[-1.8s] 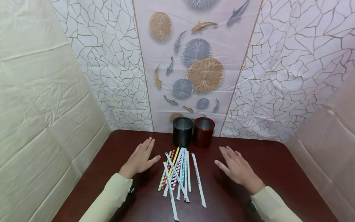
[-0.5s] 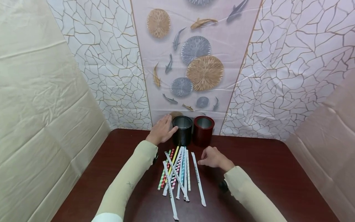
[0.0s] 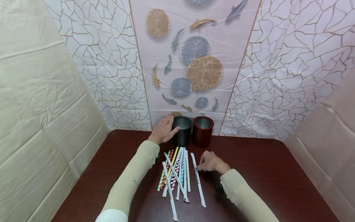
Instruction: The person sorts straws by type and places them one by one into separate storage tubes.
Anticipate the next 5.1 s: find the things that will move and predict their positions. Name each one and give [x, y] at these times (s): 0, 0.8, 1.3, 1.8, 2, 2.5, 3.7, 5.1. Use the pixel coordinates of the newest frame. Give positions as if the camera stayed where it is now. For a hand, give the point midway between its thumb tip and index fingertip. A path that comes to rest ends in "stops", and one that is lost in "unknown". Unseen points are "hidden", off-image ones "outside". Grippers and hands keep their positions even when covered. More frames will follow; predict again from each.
white paper-wrapped straw: [198, 179] [197, 179] [197, 179] [198, 176] [199, 172] [201, 154] [195, 100] [189, 123]
right hand: [202, 168] [199, 170] [199, 169] [199, 166] [200, 162] [204, 146] [200, 101] [197, 132]

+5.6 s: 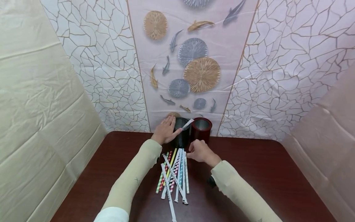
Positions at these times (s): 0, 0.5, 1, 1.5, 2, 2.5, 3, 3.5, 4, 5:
white paper-wrapped straw: [184, 175] [184, 175] [185, 175] [187, 175] [189, 174] [193, 170] [197, 159] [197, 139] [195, 116] [194, 100]
right hand: [191, 152] [189, 164] [189, 165] [189, 165] [191, 163] [194, 159] [197, 147] [198, 128] [199, 110] [200, 98]

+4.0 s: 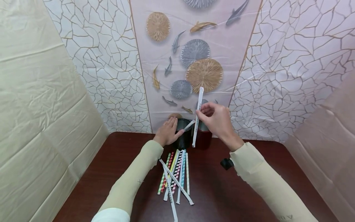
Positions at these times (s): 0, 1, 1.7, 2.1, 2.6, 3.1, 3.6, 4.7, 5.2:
white paper-wrapped straw: [197, 118] [197, 101] [191, 108] [178, 126] stops
right hand: [201, 111] [202, 99] [195, 105] [194, 107] [196, 109] [186, 125] [184, 143] [176, 172] [175, 175]

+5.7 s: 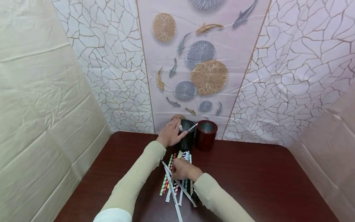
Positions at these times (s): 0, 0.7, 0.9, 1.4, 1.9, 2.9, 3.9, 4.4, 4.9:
white paper-wrapped straw: [179, 184] [185, 187] [189, 189] [205, 181] [210, 161] [202, 111] [197, 105] [193, 118] [190, 126]
right hand: [178, 176] [184, 180] [188, 181] [202, 172] [208, 153] [205, 108] [201, 103] [196, 114] [201, 120]

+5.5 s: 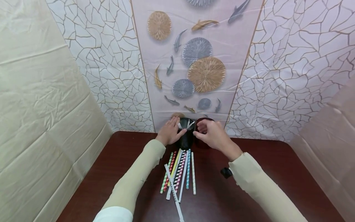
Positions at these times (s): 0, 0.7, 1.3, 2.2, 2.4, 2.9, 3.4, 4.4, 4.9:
white paper-wrapped straw: [174, 192] [174, 192] [174, 192] [177, 192] [178, 191] [184, 187] [193, 181] [198, 145] [196, 116]
right hand: [198, 129] [189, 161] [178, 181] [178, 183] [180, 182] [186, 179] [194, 171] [197, 136] [197, 110]

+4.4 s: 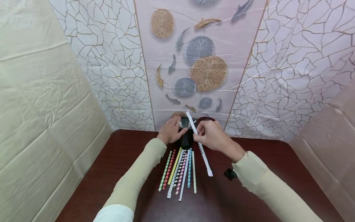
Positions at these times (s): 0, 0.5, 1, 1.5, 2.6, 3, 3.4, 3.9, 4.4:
white paper-wrapped straw: [200, 144] [198, 115] [200, 94] [197, 91] [187, 125] stops
right hand: [199, 135] [199, 109] [204, 90] [201, 88] [193, 100] [197, 99] [197, 105] [194, 127] [195, 156]

